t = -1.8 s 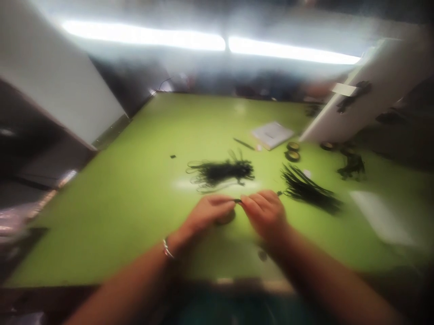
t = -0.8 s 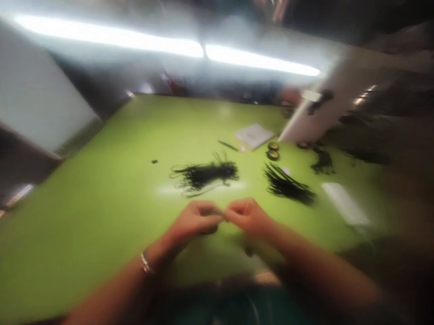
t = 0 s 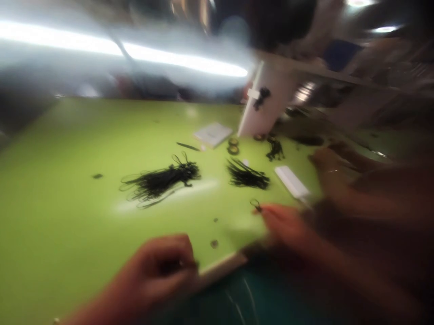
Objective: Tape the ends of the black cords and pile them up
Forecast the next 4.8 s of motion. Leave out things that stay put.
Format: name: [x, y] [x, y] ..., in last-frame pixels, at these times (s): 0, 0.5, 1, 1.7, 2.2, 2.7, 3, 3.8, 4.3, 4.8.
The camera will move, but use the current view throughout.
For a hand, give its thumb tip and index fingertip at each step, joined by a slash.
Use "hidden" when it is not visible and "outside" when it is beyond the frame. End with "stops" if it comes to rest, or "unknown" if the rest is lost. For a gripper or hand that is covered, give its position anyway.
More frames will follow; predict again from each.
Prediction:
black tape roll: [173, 269] [168, 236] [161, 221] [171, 232] [168, 236] [165, 234] [165, 229] [165, 227] [162, 228] [165, 232]
black looped cord: [262, 209] [242, 181] hidden hidden hidden hidden hidden hidden hidden hidden
black looped cord: [167, 195] [167, 195] [167, 195] [167, 195] [164, 199] [161, 192] [160, 205] [160, 207] [154, 208] [159, 209]
left hand: [194, 278]/[188, 281] [184, 218]/[177, 225] [175, 211]/[175, 200] [177, 210]/[184, 219] [178, 211]/[179, 219] [175, 208]/[176, 216] [172, 206]/[174, 210] [171, 206]/[174, 212] [169, 203]/[171, 210] [168, 203]/[170, 221]
right hand: [262, 225]/[254, 225] [239, 182]/[240, 184] [174, 209]/[175, 215] [180, 207]/[185, 213] [185, 188]/[184, 189] [186, 188]/[188, 193] [180, 202]/[181, 208] [180, 205]/[180, 211] [183, 195]/[182, 198] [178, 211]/[170, 214]

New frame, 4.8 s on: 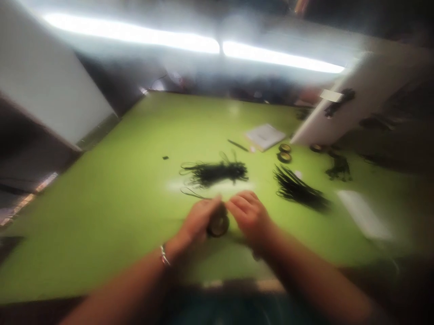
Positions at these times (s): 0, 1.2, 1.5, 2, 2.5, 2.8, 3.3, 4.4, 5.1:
black tape roll: [218, 224] [218, 224] [219, 225] [218, 226] [220, 226] [218, 223] [216, 222] [211, 214] [211, 219]
black looped cord: [214, 200] [215, 203] [216, 203] [216, 206] [221, 208] [222, 203] [221, 205] [228, 206] [226, 204]
left hand: [224, 198]/[221, 214] [229, 204]/[226, 214] [229, 201]/[226, 216] [229, 205]/[222, 217] [233, 209]/[229, 216] [223, 215]/[228, 215] [228, 201]/[224, 210] [228, 209]/[227, 212] [225, 203]/[221, 212]
right hand: [232, 208]/[223, 208] [234, 203]/[229, 205] [231, 206]/[231, 216] [237, 211]/[227, 211] [236, 208]/[235, 218] [241, 204]/[236, 211] [237, 205]/[237, 217] [232, 208]/[231, 212] [236, 205]/[232, 205]

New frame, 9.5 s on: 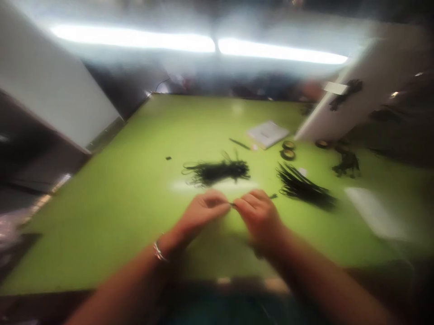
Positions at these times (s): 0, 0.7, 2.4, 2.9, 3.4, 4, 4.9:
black looped cord: [235, 205] [237, 201] hidden hidden [333, 270] [308, 189] hidden
left hand: [231, 205]/[227, 209] [229, 204]/[227, 189] unknown

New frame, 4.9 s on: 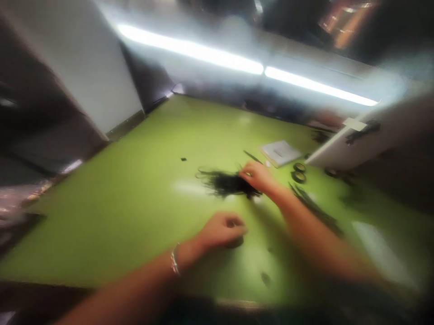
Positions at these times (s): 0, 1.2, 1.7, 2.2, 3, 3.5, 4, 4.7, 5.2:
black looped cord: hidden [240, 210] [237, 211] [250, 211] [232, 209] [235, 210] [230, 210] [235, 206] [231, 209]
right hand: [241, 174]/[239, 176] [246, 224]/[245, 214] [248, 229]/[247, 227] [248, 218]/[252, 224] [251, 218]/[248, 221] [249, 219]/[245, 222] [247, 220]/[247, 225] [253, 215]/[251, 219] [249, 218]/[247, 222]

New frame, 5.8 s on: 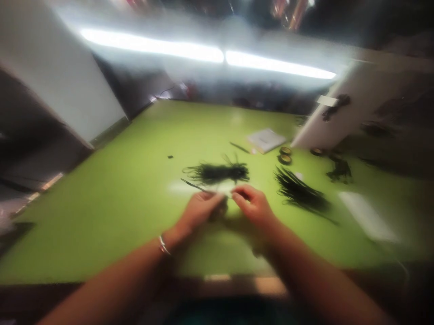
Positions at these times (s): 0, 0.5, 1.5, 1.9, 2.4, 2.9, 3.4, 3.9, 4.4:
black tape roll: [218, 210] [219, 214] [221, 213] [217, 212] [225, 210] [226, 215] [219, 218] stops
black looped cord: [211, 191] [214, 193] [215, 194] [211, 194] [218, 196] [221, 198] [215, 200] stops
left hand: [228, 192]/[225, 207] [226, 193]/[222, 211] [228, 193]/[224, 207] [225, 197]/[222, 204] [232, 199]/[235, 198] [230, 201]/[232, 210] [226, 198]/[222, 212] [228, 199]/[226, 206] [233, 201]/[230, 216]
right hand: [234, 195]/[232, 196] [233, 201]/[222, 203] [235, 200]/[230, 205] [233, 200]/[229, 197] [237, 197]/[236, 202] [240, 199]/[234, 204] [234, 205]/[229, 212] [232, 202]/[230, 208] [239, 200]/[232, 206]

